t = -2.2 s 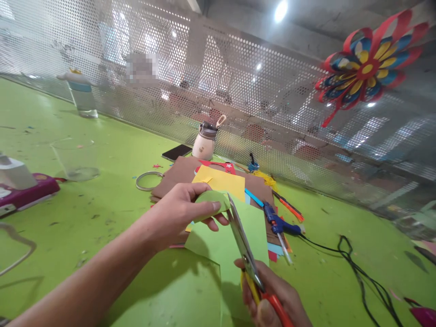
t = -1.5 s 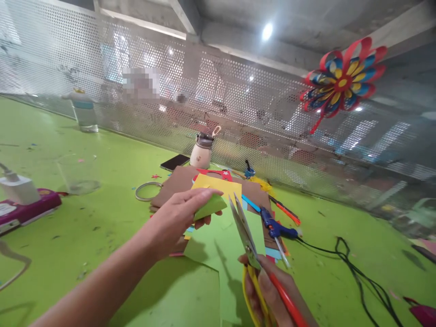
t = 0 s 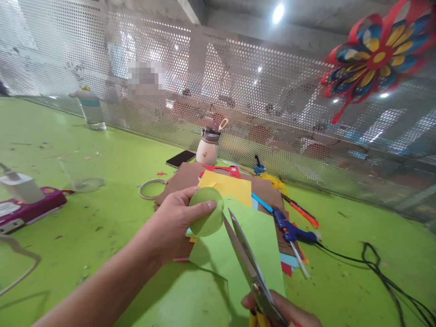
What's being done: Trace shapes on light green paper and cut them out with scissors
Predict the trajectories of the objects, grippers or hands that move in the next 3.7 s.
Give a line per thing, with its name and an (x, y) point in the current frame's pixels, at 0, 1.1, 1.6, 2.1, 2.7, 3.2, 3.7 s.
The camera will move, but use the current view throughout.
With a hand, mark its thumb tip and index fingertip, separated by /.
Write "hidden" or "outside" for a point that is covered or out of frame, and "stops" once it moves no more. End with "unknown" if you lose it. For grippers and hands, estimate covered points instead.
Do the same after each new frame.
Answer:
scissors with red and yellow handles: hidden hidden hidden (281, 265) (298, 261) (303, 255) (317, 258)
light green paper circle: (206, 212) (209, 214) (208, 210) (218, 218) (255, 257) (260, 264) (250, 262)
left hand: (225, 204)/(223, 195) (225, 204)/(228, 201) (227, 207)/(228, 196) (232, 216)/(238, 207) (272, 268)/(270, 279) (260, 254)/(284, 291) (250, 252)/(253, 289)

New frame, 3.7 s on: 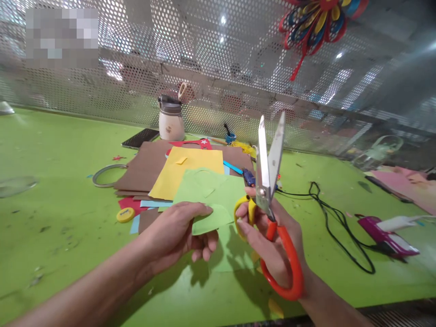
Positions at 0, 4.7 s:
light green paper circle: (213, 219) (185, 187)
left hand: (214, 212)/(214, 239) (180, 179)/(181, 185)

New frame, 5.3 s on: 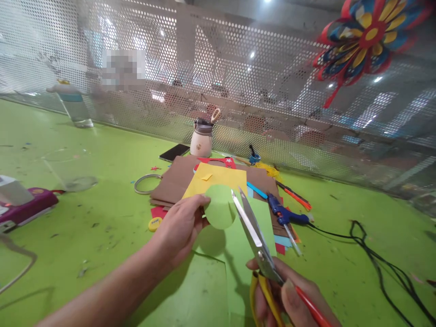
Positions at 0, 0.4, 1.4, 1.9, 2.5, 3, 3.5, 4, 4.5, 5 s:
scissors with red and yellow handles: hidden hidden (284, 229) (282, 232) (312, 228) (309, 231) (307, 233) (308, 247) (313, 236) (314, 232)
light green paper circle: (220, 206) (223, 208) (249, 276) (246, 251) (265, 230) (265, 231) (263, 233) (263, 236) (271, 241) (264, 236)
left hand: (213, 198)/(219, 197) (215, 199)/(221, 197) (260, 279)/(260, 281) (249, 230)/(243, 236) (254, 237)/(247, 241) (253, 231)/(247, 236) (256, 242)/(246, 237) (252, 239)/(246, 234) (259, 249)/(259, 242) (250, 241)/(245, 243)

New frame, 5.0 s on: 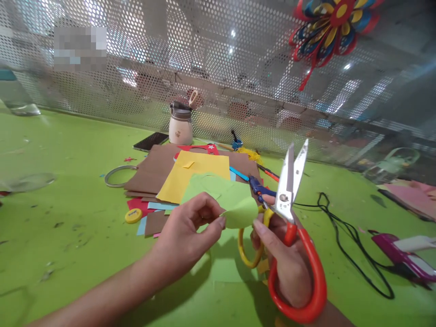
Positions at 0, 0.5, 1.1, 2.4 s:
scissors with red and yellow handles: (283, 204) (262, 221) (265, 218) (268, 216)
light green paper circle: (240, 213) (233, 247) (233, 238) (231, 241)
left hand: (227, 219)/(222, 223) (229, 239)/(220, 236) (237, 228)/(228, 235) (238, 232)/(230, 242)
right hand: (259, 224)/(268, 200) (244, 243)/(246, 213) (245, 237)/(248, 212) (247, 237)/(250, 212)

